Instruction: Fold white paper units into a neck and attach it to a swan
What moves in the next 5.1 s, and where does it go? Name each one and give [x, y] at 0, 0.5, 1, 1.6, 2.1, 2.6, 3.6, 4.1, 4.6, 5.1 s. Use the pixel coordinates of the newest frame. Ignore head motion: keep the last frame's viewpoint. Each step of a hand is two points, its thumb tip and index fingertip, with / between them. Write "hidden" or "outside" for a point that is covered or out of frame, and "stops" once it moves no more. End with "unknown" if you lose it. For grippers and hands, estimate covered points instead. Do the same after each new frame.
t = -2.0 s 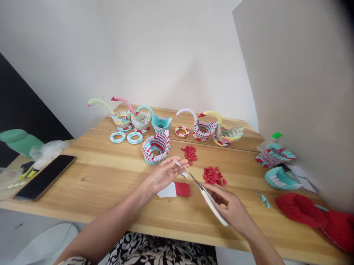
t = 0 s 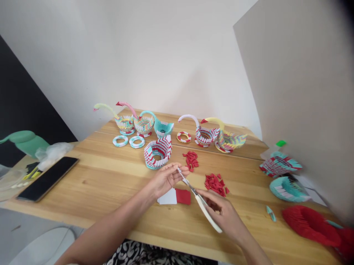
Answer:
white-handled scissors: [201, 200] [200, 200] [198, 199] [240, 179] [243, 184] stops
small folded white paper unit: [180, 171] [180, 171] [180, 171] [180, 170] hidden hidden [195, 176] [201, 172] [194, 170] hidden
white paper swan neck with red beak: [185, 181] [185, 181] [185, 181] [185, 181] [185, 181] [185, 181] [182, 179] [182, 176] [179, 168] [181, 171]
left hand: [179, 166]/[180, 167] [179, 166]/[180, 167] [181, 167]/[181, 168] [179, 167]/[180, 166] [186, 174]/[190, 173] [167, 180]/[170, 170] [184, 181]/[184, 178] [179, 176]/[181, 173] [172, 168]/[177, 167] [172, 170]/[179, 167]
right hand: [201, 202]/[194, 192] [202, 203]/[195, 192] [202, 203]/[195, 190] [242, 182]/[242, 176] [184, 179]/[183, 176] [178, 174]/[173, 168] [195, 177]/[196, 173] [200, 172]/[198, 167] [196, 173]/[193, 168] [197, 176]/[193, 173]

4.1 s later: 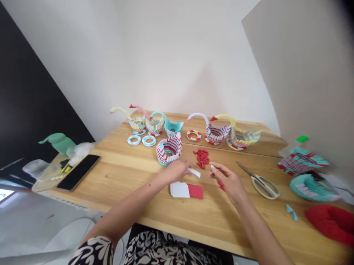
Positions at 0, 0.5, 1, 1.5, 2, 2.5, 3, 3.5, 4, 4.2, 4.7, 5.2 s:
small folded white paper unit: [213, 167] [206, 164] hidden hidden hidden hidden hidden hidden hidden hidden hidden hidden
white paper swan neck with red beak: [193, 172] [198, 160] [208, 160] [206, 160] [206, 161] [208, 163] [203, 162] [205, 165] [201, 163] [195, 166] [180, 168] [167, 127]
left hand: [191, 171]/[192, 169] [185, 163]/[189, 161] [184, 164]/[191, 162] [184, 165]/[190, 162] [185, 165]/[191, 163] [186, 168]/[192, 166] [187, 168]/[191, 167] [188, 171]/[192, 171] [188, 169]/[191, 168] [188, 170]/[192, 161] [171, 166]/[174, 155] [159, 146]/[159, 148]
right hand: [212, 167]/[209, 163] [208, 166]/[205, 163] [209, 170]/[205, 167] [208, 171]/[202, 167] [209, 175]/[203, 169] [208, 172]/[202, 169] [205, 168]/[199, 170] [204, 169]/[201, 169] [203, 166]/[200, 165] [201, 172]/[196, 165] [198, 172]/[196, 172] [174, 140]/[175, 139]

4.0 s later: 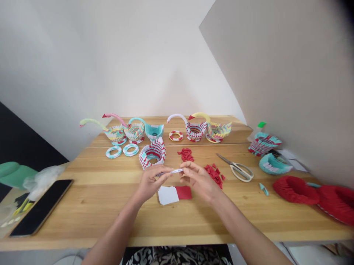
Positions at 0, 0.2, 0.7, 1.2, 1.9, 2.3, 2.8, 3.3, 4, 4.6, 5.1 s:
white paper swan neck with red beak: [175, 172] [172, 174] [168, 173] [165, 133] [160, 138] [157, 137] [154, 136] [153, 137] [152, 137] [149, 138] [154, 140]
left hand: [171, 174]/[174, 172] [171, 175]/[174, 164] [153, 175]/[155, 163] [140, 155]/[141, 157] [142, 156]/[143, 156] [141, 157]/[143, 157] [140, 157]/[142, 159] [141, 157]/[144, 156] [140, 157]/[144, 158] [137, 156]/[140, 157] [141, 162]/[146, 164]
right hand: [184, 168]/[182, 167] [184, 174]/[178, 168] [182, 174]/[180, 175] [154, 147]/[156, 145] [149, 145]/[149, 148] [148, 144]/[149, 148] [145, 144]/[148, 147] [145, 145]/[148, 148] [145, 145]/[148, 148] [146, 144]/[145, 145] [148, 150]/[146, 149]

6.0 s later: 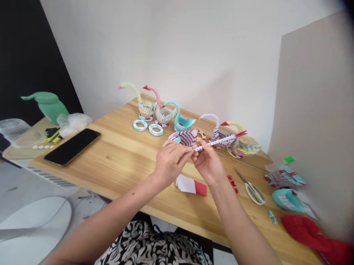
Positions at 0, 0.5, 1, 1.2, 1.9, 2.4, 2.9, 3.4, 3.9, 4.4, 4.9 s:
white paper swan neck with red beak: [219, 141] [222, 145] [219, 139] [217, 129] [201, 127] [199, 126] [200, 124] [196, 122] [189, 126] stops
red, white and teal paper swan body: [185, 138] [185, 138] [185, 138] [181, 144] [181, 145] [181, 144] [182, 144] [181, 144] [179, 145] stops
left hand: [192, 152]/[192, 155] [190, 152]/[191, 154] [186, 143]/[186, 145] [178, 133]/[177, 135] [176, 140]/[177, 139] [175, 140]/[178, 140] [181, 151]/[178, 133] stops
right hand: [201, 142]/[198, 141] [201, 144]/[198, 143] [198, 139]/[198, 141] [195, 131]/[196, 132] [184, 132]/[186, 134] [182, 133]/[184, 134] [181, 134]/[183, 134] [179, 136]/[180, 133] [178, 137]/[181, 133] [178, 141]/[178, 143] [178, 140]/[179, 145]

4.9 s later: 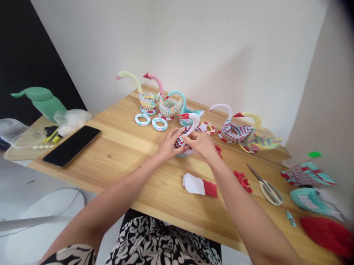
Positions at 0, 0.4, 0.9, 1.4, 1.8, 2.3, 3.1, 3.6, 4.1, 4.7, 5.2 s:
white paper swan neck with red beak: [195, 120] [192, 123] [193, 121] [192, 116] [195, 121] [194, 123] [194, 122] [188, 121] [193, 121] [196, 119] [190, 122]
red, white and teal paper swan body: [185, 142] [185, 143] [189, 145] [189, 145] [189, 145] [191, 144] [192, 144] [185, 144] [185, 144] [187, 142] [188, 142]
left hand: [186, 147]/[185, 129] [185, 147]/[185, 130] [189, 137]/[188, 125] [192, 134]/[190, 137] [181, 120]/[180, 102] [200, 119]/[198, 123] [198, 119]/[202, 99] [187, 151]/[181, 126] [187, 151]/[183, 129] stops
right hand: [184, 137]/[185, 142] [184, 138]/[184, 141] [196, 129]/[196, 124] [196, 125]/[196, 130] [201, 136]/[198, 126] [198, 131]/[188, 130] [199, 130]/[190, 129] [189, 136]/[188, 138] [184, 135]/[187, 141] [184, 137]/[186, 140] [202, 131]/[199, 133]

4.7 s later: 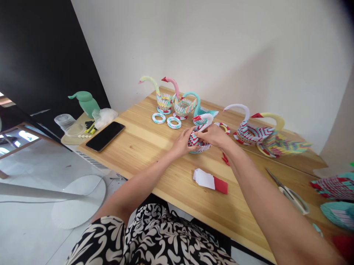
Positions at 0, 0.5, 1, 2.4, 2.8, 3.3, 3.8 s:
white paper swan neck with red beak: [209, 119] [204, 121] [199, 120] [193, 115] [193, 116] [196, 118] [195, 118]
left hand: [200, 147]/[196, 127] [198, 149]/[194, 127] [193, 145]/[185, 125] [192, 151]/[188, 125] [191, 153]/[188, 127] [192, 156]/[189, 129] unknown
right hand: [197, 134]/[198, 137] [214, 128]/[212, 131] [217, 142]/[212, 132] [209, 146]/[210, 134] [209, 148]/[210, 137] [210, 152]/[208, 141] [211, 152]/[209, 139]

